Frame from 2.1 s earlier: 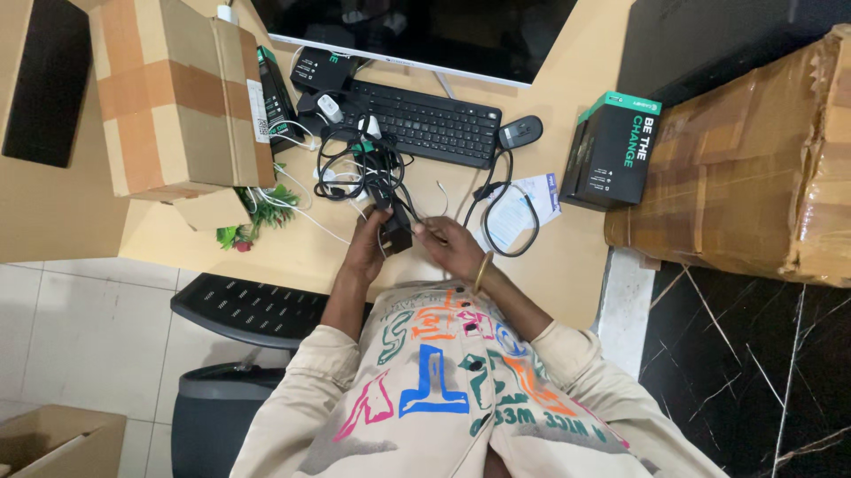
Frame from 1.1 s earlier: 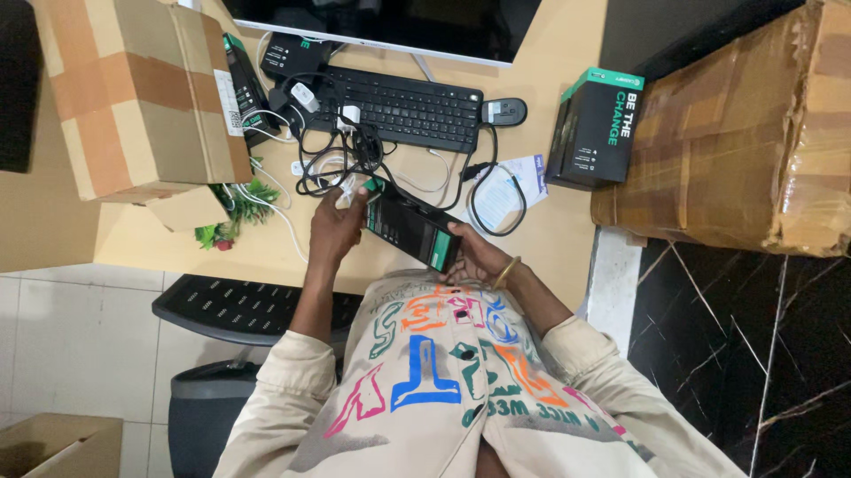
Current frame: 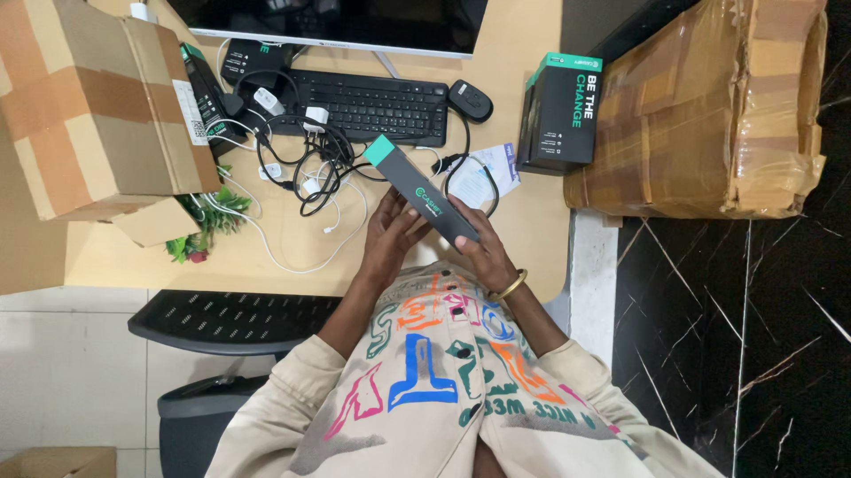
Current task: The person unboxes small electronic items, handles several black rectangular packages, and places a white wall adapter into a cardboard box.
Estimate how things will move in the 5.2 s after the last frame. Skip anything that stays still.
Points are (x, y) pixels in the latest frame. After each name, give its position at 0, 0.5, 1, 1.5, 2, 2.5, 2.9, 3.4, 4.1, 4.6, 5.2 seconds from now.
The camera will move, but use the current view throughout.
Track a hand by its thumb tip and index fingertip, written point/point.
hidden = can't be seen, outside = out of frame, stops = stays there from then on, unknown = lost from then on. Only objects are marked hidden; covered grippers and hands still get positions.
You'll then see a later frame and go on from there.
black and green product box: (423, 194) (438, 182) (498, 155) (601, 116) (594, 100) (582, 97) (568, 94) stops
black and green product box: (255, 61) (255, 61) (255, 61) (255, 61) (255, 61) (255, 61) (255, 61) (255, 61) (277, 70) (270, 69) (258, 67)
left hand: (413, 212)/(404, 182) (417, 220)/(424, 186) (437, 146)/(502, 146) (557, 138)/(559, 125) (553, 148)/(545, 126) (508, 184)/(512, 163) (312, 182)/(313, 176) (259, 71)/(218, 55) (301, 114)/(238, 84) (290, 61)/(228, 87) (278, 100)/(243, 84)
right hand: (461, 241)/(453, 200) (448, 251)/(469, 191) (480, 224)/(521, 177) (557, 166)/(625, 143) (554, 150)/(602, 124) (532, 149)/(582, 122) (502, 165)/(546, 129) (438, 200)/(442, 166) (442, 203)/(446, 175) (455, 206)/(461, 180) (448, 204)/(453, 179)

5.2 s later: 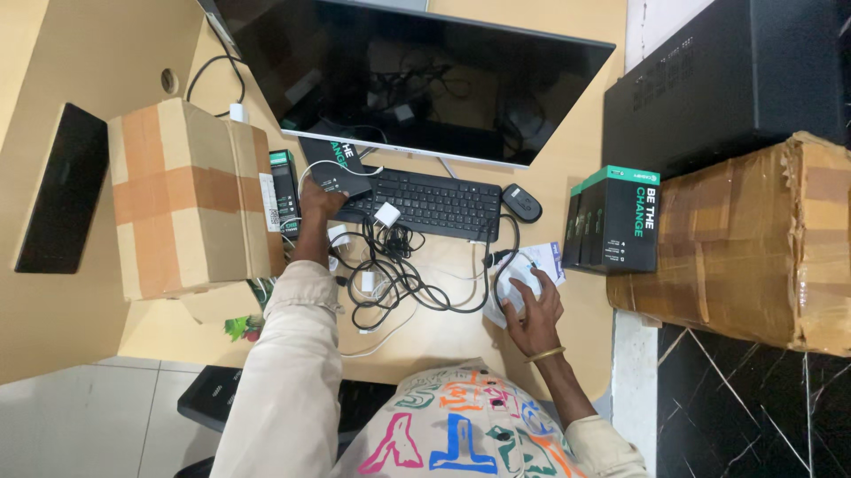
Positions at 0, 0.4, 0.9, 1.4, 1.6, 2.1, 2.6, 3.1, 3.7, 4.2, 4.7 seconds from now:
black and green product box: (335, 165) (339, 170) (348, 168) (376, 200) (393, 222) (482, 268) (532, 261) (653, 215) (644, 213) (642, 202) (647, 210)
left hand: (348, 193)/(318, 177) (352, 196)/(330, 157) (385, 191)/(340, 165) (396, 235)/(360, 208) (414, 265)/(376, 234) (475, 311)/(433, 265) (515, 271)/(494, 244) (631, 228)/(615, 195) (595, 270)/(588, 246) (436, 319)/(438, 305) (330, 315)/(331, 307)
right hand: (506, 304)/(513, 281) (511, 307)/(521, 282) (522, 308)/(531, 285) (492, 294)/(497, 269) (472, 281)/(470, 260) (503, 284)/(506, 245) (517, 336)/(558, 278) (627, 266)/(678, 236) (610, 256)/(651, 231) (598, 244)/(617, 217) (492, 295)/(496, 271)

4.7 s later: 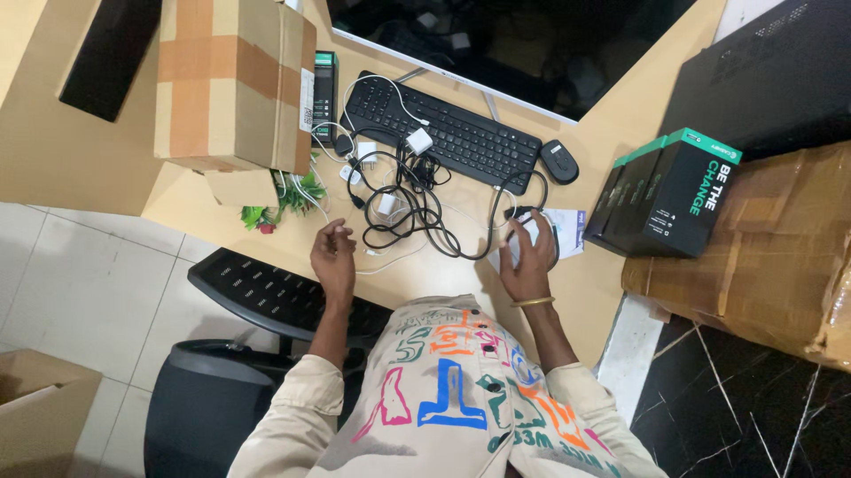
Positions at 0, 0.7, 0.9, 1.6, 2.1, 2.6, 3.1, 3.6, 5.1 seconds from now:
black and green product box: (324, 96) (324, 96) (324, 96) (324, 96) (308, 83) (312, 90) (513, 221) (699, 198) (709, 184)
small taped cardboard box: (234, 86) (216, 83) (208, 81) (193, 72) (193, 72) (193, 72) (193, 72) (193, 72) (201, 67)
left hand: (341, 228)/(344, 221) (257, 158)/(152, 161) (226, 156)/(186, 162) (287, 136)/(274, 119) (341, 105)/(273, 83) (341, 116)/(279, 75) (499, 231)/(508, 210) (684, 207)/(669, 173) (204, 154)/(195, 182)
right hand: (506, 243)/(516, 219) (508, 253)/(516, 236) (505, 253)/(512, 235) (495, 245)/(499, 227) (517, 261)/(523, 244) (505, 253)/(511, 237) (488, 288)/(543, 220) (684, 241)/(736, 216) (624, 228)/(685, 202)

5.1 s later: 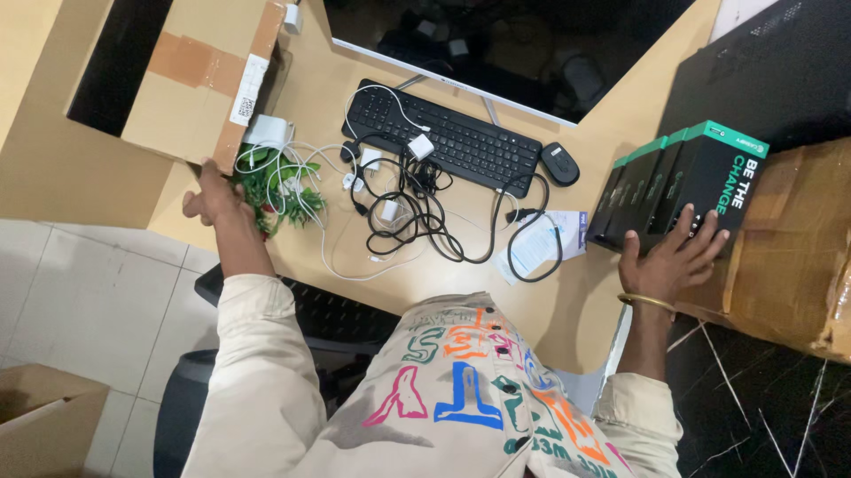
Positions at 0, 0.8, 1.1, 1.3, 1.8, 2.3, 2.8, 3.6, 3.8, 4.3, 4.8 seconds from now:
small taped cardboard box: (206, 80) (137, 83) (149, 143) (301, 217) (466, 190) (620, 271) (636, 336) (599, 318) (591, 316) (623, 324) (620, 319)
left hand: (206, 164)/(198, 192) (59, 144)/(49, 150) (97, 155)/(19, 156) (297, 224)/(273, 192) (512, 291)/(545, 272) (672, 325)/(705, 318) (639, 291)/(671, 262) (571, 297)/(559, 254) (582, 321)/(556, 266) (572, 321)/(578, 273) (565, 309)/(571, 270)
right hand: (628, 235)/(690, 207) (474, 226)/(501, 188) (419, 241)/(456, 189) (389, 320)/(421, 226) (451, 332)/(522, 254) (650, 370)/(685, 347) (689, 387)/(705, 381) (683, 357)/(685, 352) (663, 355)/(654, 357) (684, 380)/(690, 370) (685, 363)/(698, 347)

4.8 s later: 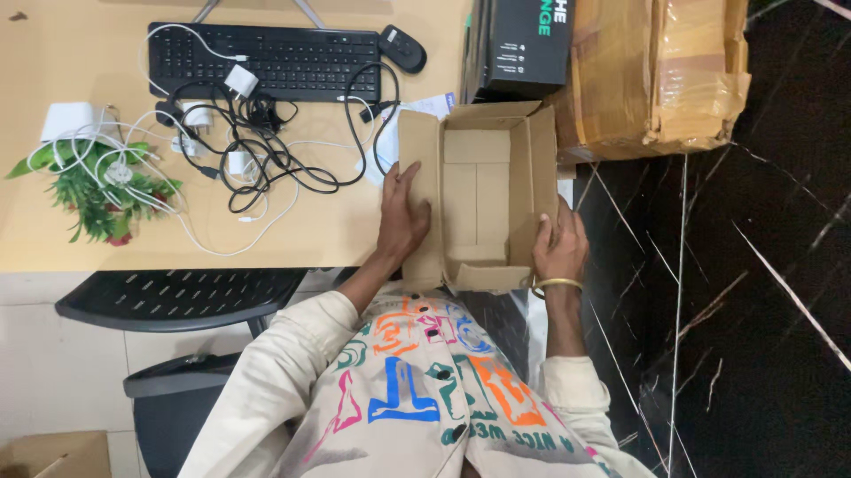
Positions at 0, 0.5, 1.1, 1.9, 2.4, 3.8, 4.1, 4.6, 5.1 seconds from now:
small taped cardboard box: (481, 197) (467, 201) (467, 201) (467, 201) (467, 201) (505, 201) (502, 199) (497, 199) (494, 197)
white wall adapter: (237, 163) (237, 163) (237, 163) (249, 178) (230, 170) (490, 154) (469, 144) (467, 144) (457, 150)
left hand: (428, 205)/(416, 163) (318, 229)/(314, 223) (223, 222)/(222, 221) (247, 191)/(224, 165) (233, 179)/(205, 168) (447, 216)/(443, 149) (444, 216)/(442, 151) (439, 210)/(427, 152) (270, 88)/(233, 50)
right hand: (546, 216)/(555, 197) (428, 238)/(437, 214) (308, 221)/(310, 202) (315, 224)/(314, 202) (333, 228)/(331, 207) (478, 159)/(499, 144) (461, 151)/(474, 141) (463, 152)/(479, 139) (462, 163)/(470, 147)

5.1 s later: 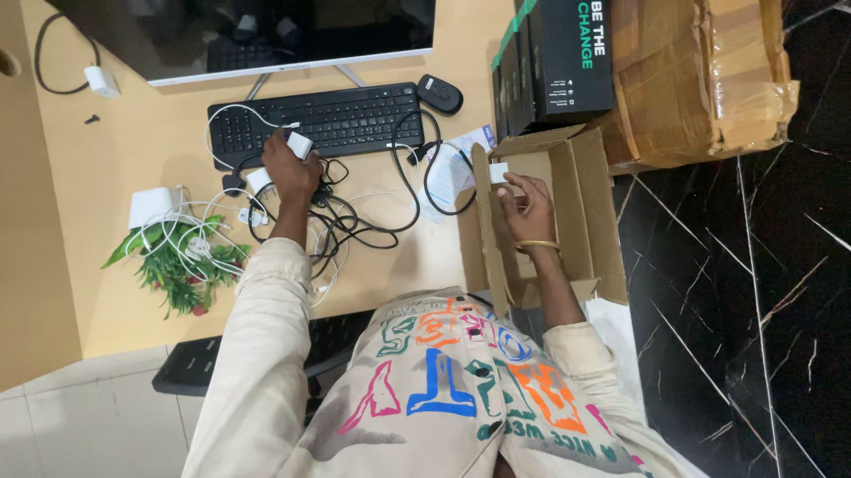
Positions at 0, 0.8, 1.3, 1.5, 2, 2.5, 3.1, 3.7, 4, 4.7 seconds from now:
small taped cardboard box: (545, 223) (545, 223) (532, 219) (532, 219) (525, 221) stops
white wall adapter: (299, 145) (515, 190) (514, 171) (512, 170) (494, 175) stops
white wall adapter: (100, 81) (100, 81) (100, 81) (100, 81) (100, 81) (100, 81) (100, 81) (146, 130) (301, 173) (522, 176)
left hand: (315, 152)/(281, 125) (504, 212)/(522, 169) (482, 228)/(461, 172) (484, 225)/(464, 168) (468, 225)/(449, 183) (203, 166)/(195, 155) (81, 114)/(37, 84) (92, 120)/(77, 116) (255, 177)/(212, 155) (477, 243)/(474, 194)
right hand: (503, 191)/(508, 175) (513, 199)/(523, 174) (514, 167)/(520, 166) (516, 167)/(511, 165) (518, 162)/(538, 152) (291, 209)/(283, 189) (245, 220)/(242, 192) (244, 198)/(247, 179) (242, 186)/(241, 144) (514, 176)/(536, 163)

